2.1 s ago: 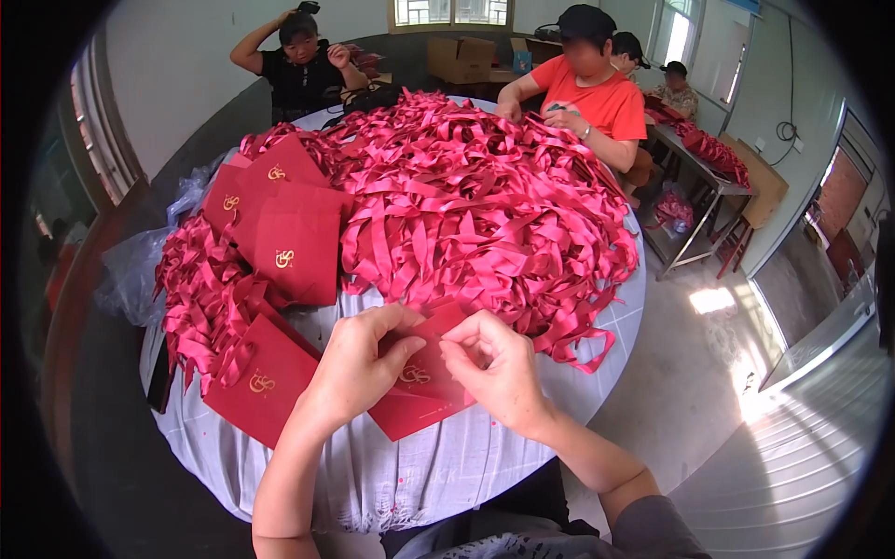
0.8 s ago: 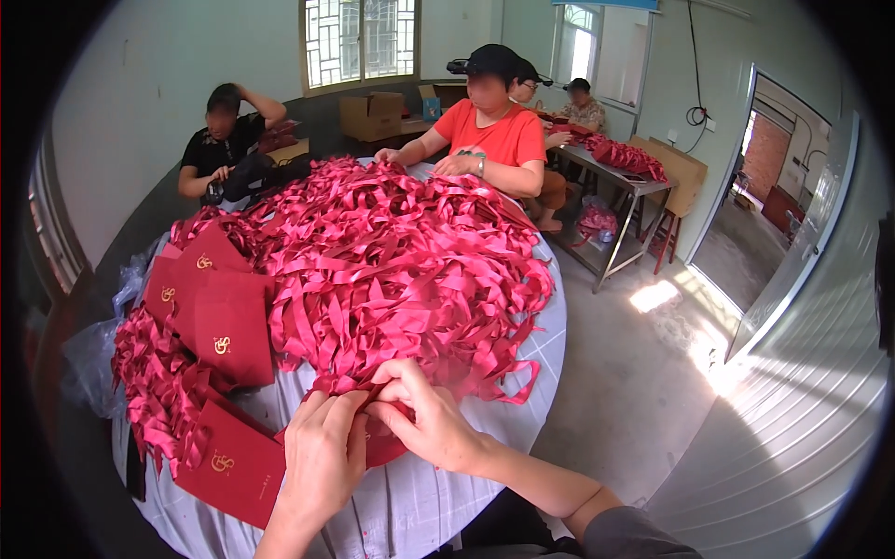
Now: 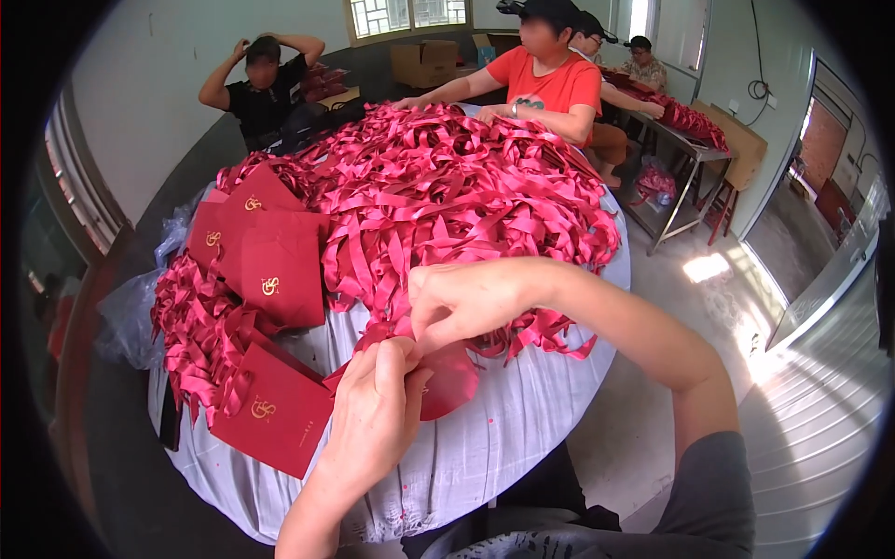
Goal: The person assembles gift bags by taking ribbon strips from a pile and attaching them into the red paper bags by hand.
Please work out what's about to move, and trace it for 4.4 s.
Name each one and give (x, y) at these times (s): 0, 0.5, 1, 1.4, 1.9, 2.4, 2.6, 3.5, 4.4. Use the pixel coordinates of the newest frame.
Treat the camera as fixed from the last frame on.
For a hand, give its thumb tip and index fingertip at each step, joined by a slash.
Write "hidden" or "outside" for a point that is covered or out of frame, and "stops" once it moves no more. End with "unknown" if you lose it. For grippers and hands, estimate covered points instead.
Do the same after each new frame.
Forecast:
red paper gift bag with gold logo: (420, 380) (427, 380) (426, 373) (419, 373) (415, 369) (424, 371) (428, 371) (425, 373) (403, 395)
pink satin ribbon strip: (392, 335) (406, 332) (413, 282) (416, 339) (398, 317) (423, 296) (423, 295) (434, 299) (388, 322)
left hand: (418, 374)/(411, 351) (415, 375)/(412, 359) (440, 385)/(418, 364) (434, 386)/(430, 375) (434, 383)/(432, 372) (431, 384)/(429, 365) (427, 382)/(425, 364) (425, 394)/(429, 372) (396, 369)/(382, 356)
right hand: (427, 351)/(433, 346) (402, 324)/(409, 329) (400, 214)/(394, 225) (423, 275)/(441, 316) (409, 319)/(396, 315) (420, 281)/(411, 270) (420, 285)/(413, 261) (425, 254)/(437, 245) (396, 327)/(393, 344)

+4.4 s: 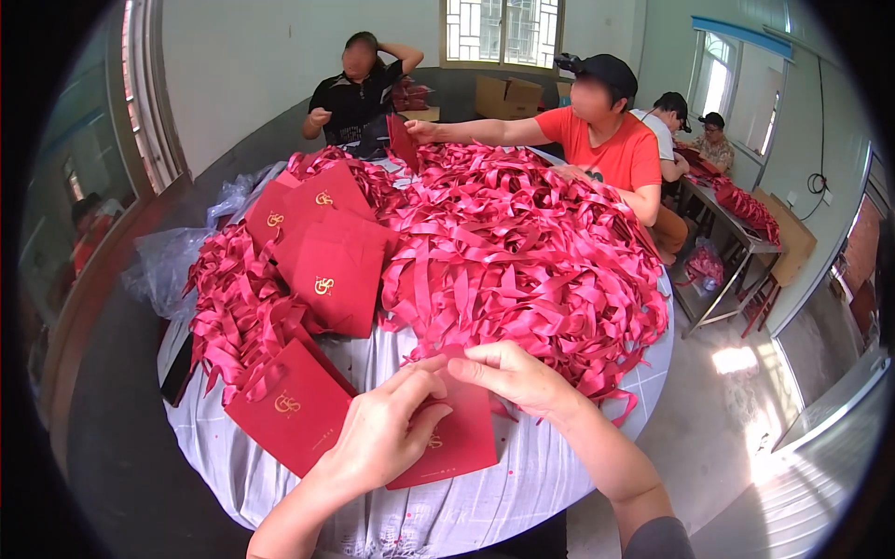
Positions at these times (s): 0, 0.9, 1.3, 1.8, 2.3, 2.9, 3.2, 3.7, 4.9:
red paper gift bag with gold logo: (441, 430) (425, 438) (418, 439) (417, 458) (420, 455) (420, 463) (418, 465) (412, 464) (300, 400)
pink satin ribbon strip: (445, 358) (436, 380) (433, 364) (422, 379) (424, 381) (407, 376) (406, 377) (396, 385) (265, 357)
left hand: (441, 405)/(433, 389) (426, 375)/(412, 372) (418, 352)/(407, 357) (398, 352)/(395, 363) (392, 381)/(402, 406) (386, 339)/(407, 331) (399, 351)/(411, 337) (370, 330)/(387, 328) (260, 382)/(231, 348)
right hand: (452, 364)/(441, 378) (454, 367)/(453, 373) (449, 375)/(446, 376) (435, 400)/(445, 400) (436, 396)/(439, 395) (434, 405)/(449, 402) (435, 405)/(436, 403) (436, 407)/(436, 404) (496, 318)/(487, 295)

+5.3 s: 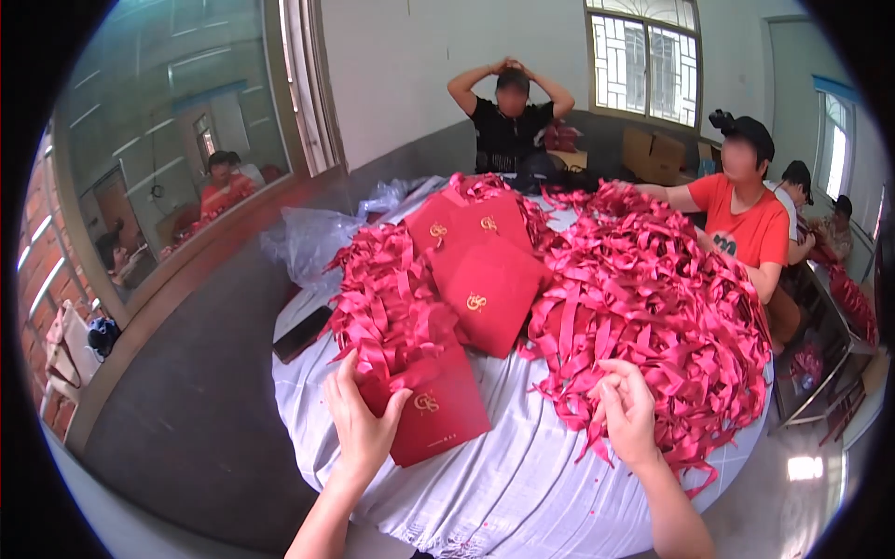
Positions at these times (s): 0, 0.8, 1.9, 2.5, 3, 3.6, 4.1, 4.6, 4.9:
red paper gift bag with gold logo: (429, 405) (421, 382) stops
second red paper gift bag with gold logo: (491, 293) (491, 293) (491, 293) (493, 296) (486, 293) (628, 383) (558, 427) stops
left hand: (403, 395)/(353, 352) (442, 431)/(463, 407) (455, 407)/(481, 386) (462, 290)/(457, 281) (463, 268)/(455, 253) (581, 375)/(609, 350) (524, 433)/(543, 411) (513, 428)/(532, 410) (517, 426)/(534, 411)
right hand: (604, 387)/(602, 364) (660, 348)/(669, 319) (677, 345)/(691, 317) (664, 355)/(678, 323) (639, 356)/(661, 325) (604, 394)/(649, 336) (574, 424)/(581, 401) (566, 426)/(573, 412) (553, 434)/(563, 418)

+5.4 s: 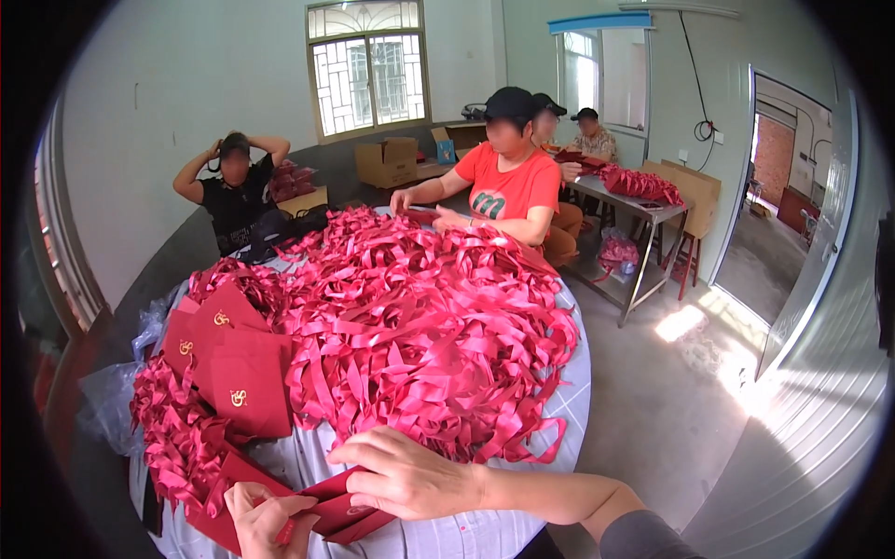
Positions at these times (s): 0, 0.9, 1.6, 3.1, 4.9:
second red paper gift bag with gold logo: (343, 507) (346, 506) (348, 495) (331, 498) (318, 495)
left hand: (310, 520)/(308, 500) (319, 515)/(316, 506) (312, 504)/(308, 494) (303, 497)/(294, 488) (289, 492)/(279, 477)
right hand: (358, 503)/(361, 489) (360, 500)/(357, 483) (392, 414)/(380, 396) (396, 410)/(385, 386) (217, 461)/(215, 452)

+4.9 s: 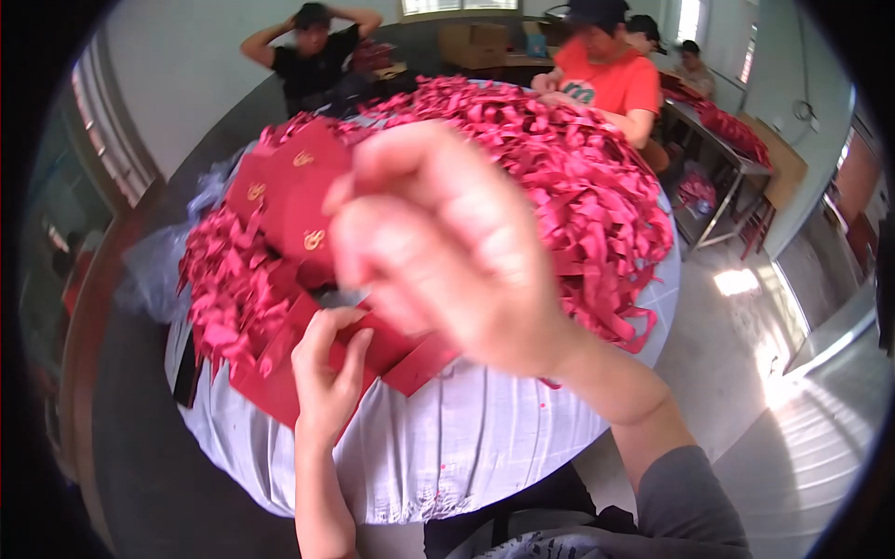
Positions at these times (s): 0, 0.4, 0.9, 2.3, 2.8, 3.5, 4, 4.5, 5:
second red paper gift bag with gold logo: (399, 347) (426, 349) (430, 348) (431, 379) (441, 366) (452, 353) (457, 350) (453, 351) (436, 346)
second pink satin ribbon strip: hidden (435, 416) (432, 417) (434, 408) (443, 392) (438, 379) (412, 357) (408, 352) (409, 374)
left hand: (363, 342)/(355, 323) (375, 336)/(387, 320) (389, 347)/(392, 327) (419, 362)/(405, 346) (421, 366)/(419, 355) (412, 372)/(417, 352) (415, 368)/(423, 347) (412, 368)/(419, 345) (404, 360)/(404, 340)
right hand: (327, 263)/(324, 251) (419, 337)/(422, 333) (423, 343)/(430, 344) (435, 358)/(435, 345) (431, 339)/(442, 340) (395, 320)/(408, 327) (344, 280)/(352, 288) (320, 257)/(325, 269) (366, 259)/(370, 241)

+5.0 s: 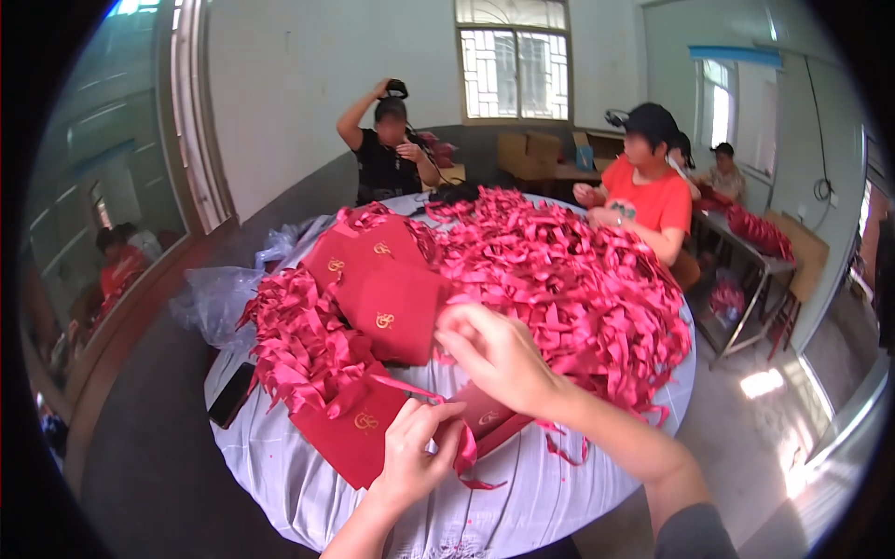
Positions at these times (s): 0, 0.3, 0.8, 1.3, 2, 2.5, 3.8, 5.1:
second red paper gift bag with gold logo: (484, 416) (468, 400) (470, 412) (478, 419) (485, 420) (490, 411) (486, 420) (515, 419)
second pink satin ribbon strip: (459, 436) (454, 443) (470, 411) (522, 395) (540, 416) (527, 437) (515, 436) (527, 440)
left hand: (455, 425)/(460, 407) (440, 413)/(439, 394) (441, 412)/(440, 397) (445, 415)/(443, 407) (451, 417)/(454, 407) (475, 403)/(481, 387) (483, 396)/(483, 383) (505, 411)/(501, 396)
right hand: (443, 341)/(446, 328) (456, 426)/(463, 422) (486, 411)/(483, 410) (597, 362)/(586, 352) (606, 345)/(584, 333) (526, 389)/(521, 389) (510, 395)/(518, 389) (528, 402)/(522, 382)

